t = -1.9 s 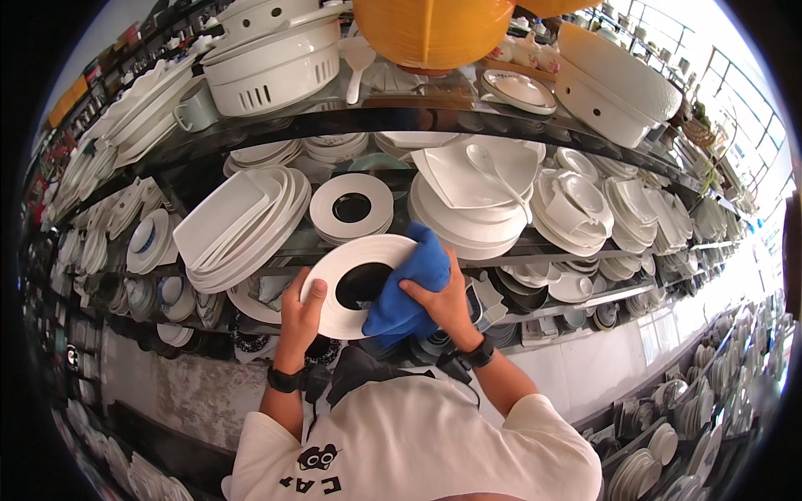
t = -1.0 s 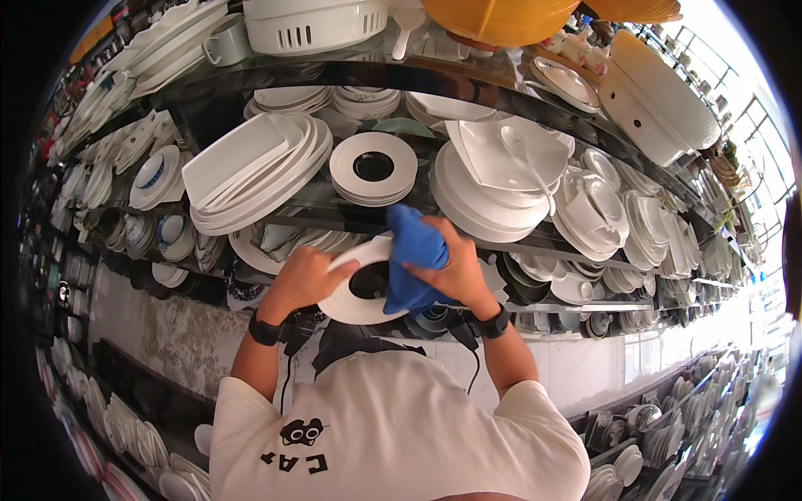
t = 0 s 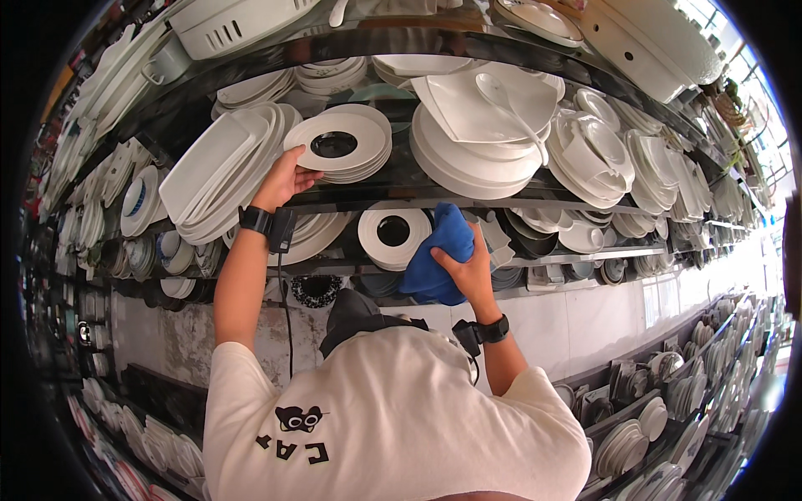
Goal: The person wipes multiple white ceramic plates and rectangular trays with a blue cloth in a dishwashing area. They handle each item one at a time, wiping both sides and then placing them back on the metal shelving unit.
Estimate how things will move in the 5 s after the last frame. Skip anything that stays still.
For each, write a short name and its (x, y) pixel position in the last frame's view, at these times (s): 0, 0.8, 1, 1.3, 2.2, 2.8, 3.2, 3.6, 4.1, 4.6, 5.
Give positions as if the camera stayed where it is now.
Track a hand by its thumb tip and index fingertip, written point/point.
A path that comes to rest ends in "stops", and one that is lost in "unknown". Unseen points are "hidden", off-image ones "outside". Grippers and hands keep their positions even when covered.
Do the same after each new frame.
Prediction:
blue cloth: (439, 256) (444, 255) (448, 255) (453, 259) (469, 278) (463, 282) (458, 284) (457, 282) (454, 297) (457, 268) (444, 242)
white plate with black center: (393, 230) (393, 230) (393, 230) (393, 230) (393, 230) (393, 230) (391, 232) (388, 238) (417, 285) (416, 267) (413, 263)
left hand: (303, 146)/(315, 156) (310, 146)/(303, 167) (305, 149)/(294, 153) (300, 152)/(294, 166) (370, 240)/(365, 250) (368, 240)/(359, 246) (368, 239)/(367, 243) (362, 243)/(367, 241) (392, 276)/(401, 273) (403, 247)/(413, 240) (409, 238)/(415, 226)
right hand: (434, 251)/(457, 225) (441, 249)/(464, 225) (445, 248)/(469, 225) (448, 253)/(471, 231) (464, 274)/(487, 255) (457, 279)/(481, 258) (453, 282)/(476, 260) (460, 273)/(473, 257) (453, 283)/(457, 260) (450, 261)/(463, 231) (437, 242)/(457, 200)

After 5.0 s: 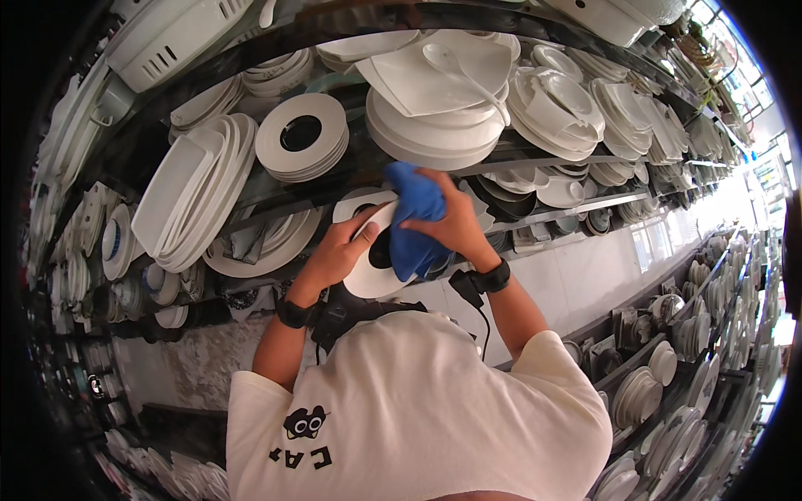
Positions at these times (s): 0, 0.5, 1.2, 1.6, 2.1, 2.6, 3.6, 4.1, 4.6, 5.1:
blue cloth: (415, 220) (435, 230) (369, 189) (347, 220) (389, 204) (363, 196) (361, 217) (382, 221) (401, 208) (416, 219)
white plate with black center: (385, 248) (384, 236) (363, 240) (341, 229) (350, 248) (345, 252) (341, 264) (326, 220) (337, 227) (288, 152)
left hand: (378, 223)/(384, 209) (338, 241)/(358, 197) (316, 208)/(336, 196) (289, 211)/(314, 196) (306, 229)/(326, 207) (300, 232)/(318, 211) (311, 250)/(317, 235) (282, 236)/(286, 220) (291, 258)/(299, 248) (252, 183)/(262, 180)
right hand: (408, 222)/(421, 175) (428, 221)/(436, 192) (361, 232)/(372, 179) (340, 264)/(338, 231) (372, 241)/(393, 183) (358, 245)/(374, 156) (372, 251)/(354, 187) (365, 239)/(398, 185) (387, 225)/(409, 168) (403, 235)/(428, 185)

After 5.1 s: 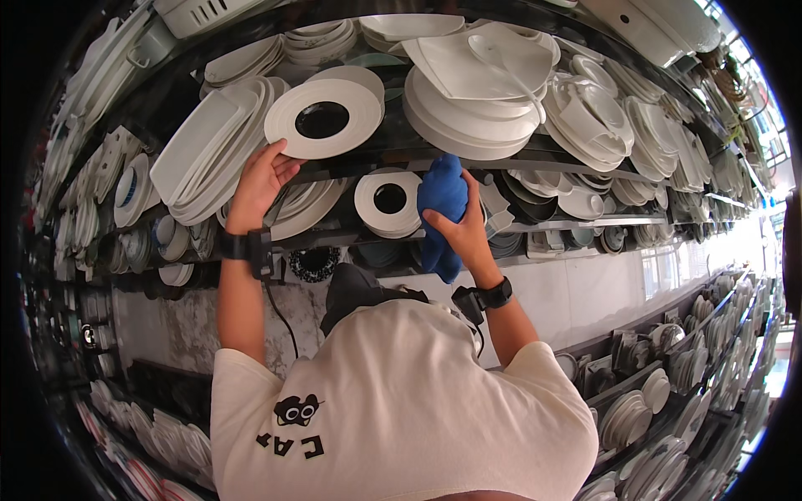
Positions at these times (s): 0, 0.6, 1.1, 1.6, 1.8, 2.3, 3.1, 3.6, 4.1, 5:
blue cloth: (442, 200) (449, 212) (445, 213) (445, 218) (446, 219) (468, 229) (474, 241) (473, 240) (473, 232) (458, 222)
white plate with black center: (322, 119) (326, 104) (333, 99) stops
white plate with black center: (390, 198) (390, 198) (390, 198) (390, 198) (390, 198) (390, 198) (389, 201) (384, 201) (389, 215) (426, 243)
left hand: (282, 142)/(292, 142) (297, 118)/(306, 118) (302, 112)/(316, 118) (311, 121)/(306, 140) (314, 125)/(311, 145) (349, 207)/(348, 212) (366, 216)/(364, 223) (358, 207)/(359, 207) (354, 222)/(360, 218) (403, 231)/(411, 218)
right hand: (427, 214)/(458, 169) (435, 222)/(461, 185) (432, 225)/(460, 185) (433, 229)/(461, 192) (434, 230)/(462, 193) (455, 237)/(482, 206) (461, 250)/(491, 219) (460, 250)/(490, 219) (461, 236)/(493, 213) (451, 241)/(461, 201)

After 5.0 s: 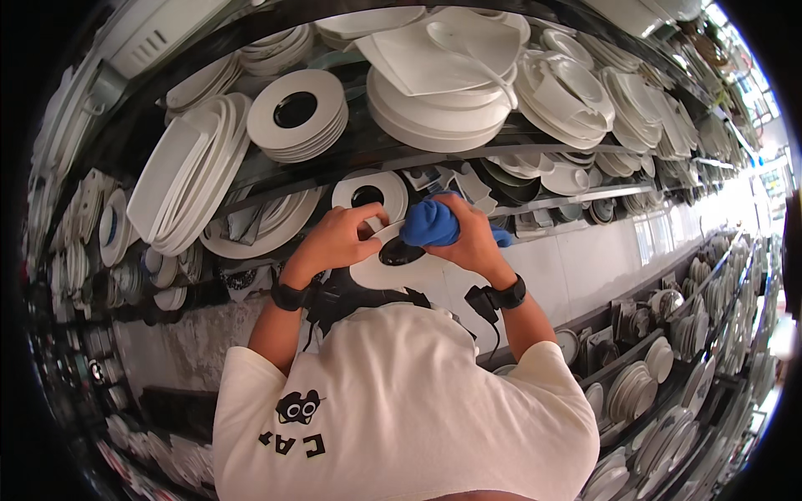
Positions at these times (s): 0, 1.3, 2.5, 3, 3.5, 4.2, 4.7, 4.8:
blue cloth: (432, 224) (382, 168) (269, 204) (266, 202) (303, 216) (322, 205) (369, 241) (374, 242)
white plate with black center: (400, 253) (342, 203) (231, 242) (240, 260) (254, 262) (274, 238) (261, 141) (263, 127)
left hand: (376, 242)/(384, 226) (323, 209)/(329, 184) (211, 229)/(235, 212) (192, 254)/(225, 223) (195, 271)/(233, 243) (231, 229)/(250, 217) (227, 148)/(245, 143) (231, 135)/(249, 131)
right hand: (428, 244)/(433, 202) (367, 180)/(404, 141) (268, 232)/(268, 174) (267, 245)/(267, 154) (298, 249)/(301, 183) (315, 241)/(335, 168) (348, 267)/(389, 205) unknown

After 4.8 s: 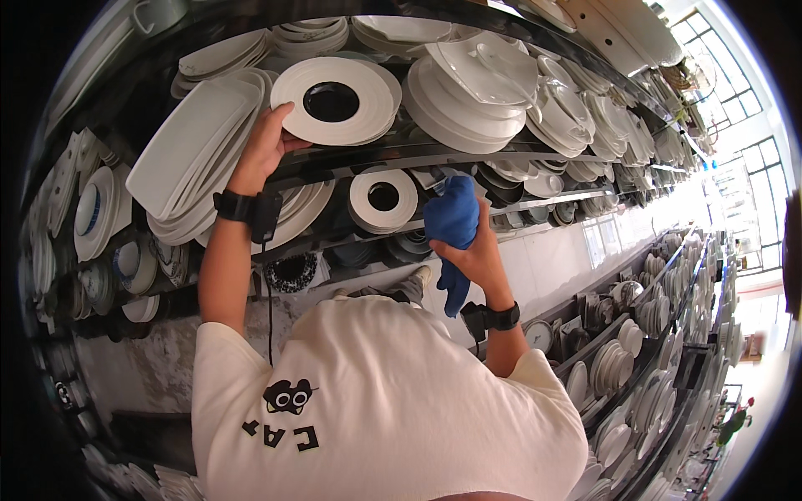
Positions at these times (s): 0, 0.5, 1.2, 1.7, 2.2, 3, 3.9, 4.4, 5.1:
blue cloth: (449, 220) (455, 228) (459, 229) (463, 228) (470, 233) (485, 237) (459, 239) (475, 218) (397, 173)
white plate with black center: (331, 101) (341, 91) (349, 91) stops
white plate with black center: (383, 195) (383, 195) (383, 195) (383, 195) (383, 195) (379, 199) (407, 242) (420, 217) (396, 188)
left hand: (291, 103)/(304, 104) (307, 93)/(319, 94) (317, 97)/(306, 120) (319, 102)/(302, 131) (338, 199)/(335, 221) (360, 214)/(358, 222) (376, 235)/(378, 237) (400, 188)/(404, 180) (335, 157)/(368, 161)

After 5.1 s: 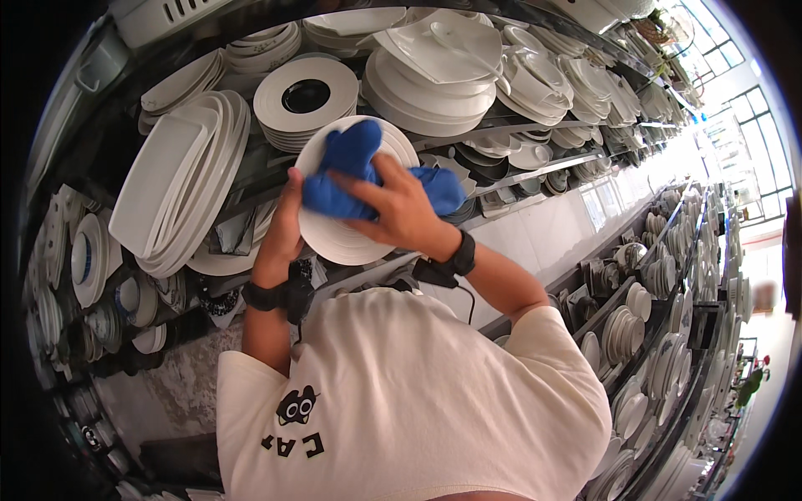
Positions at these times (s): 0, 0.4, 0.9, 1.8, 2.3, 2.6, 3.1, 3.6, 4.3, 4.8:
blue cloth: (353, 175) (371, 198) (368, 218) (374, 163) (392, 188) (373, 180) (418, 166) (426, 156) (449, 178) (446, 176)
white plate with black center: (356, 190) (355, 208) (349, 213) (325, 211) (352, 236) (349, 233) (348, 186) (357, 193) (290, 91) (297, 92)
left hand: (289, 170)/(328, 166) (314, 200)/(333, 173) (308, 202)/(327, 171) (266, 221)/(292, 181) (323, 238)/(325, 216) (334, 214)/(337, 187) (303, 195)/(306, 171) (298, 203)/(305, 189) (253, 107)/(263, 112) (263, 105)/(272, 110)
right hand: (353, 230)/(333, 184) (379, 227)/(373, 197) (383, 246)/(362, 226) (354, 211)/(393, 116) (393, 229)/(386, 165) (379, 222)/(368, 160) (393, 195)/(436, 129) (411, 181)/(441, 116) (434, 192)/(456, 139) (432, 189)/(450, 139)

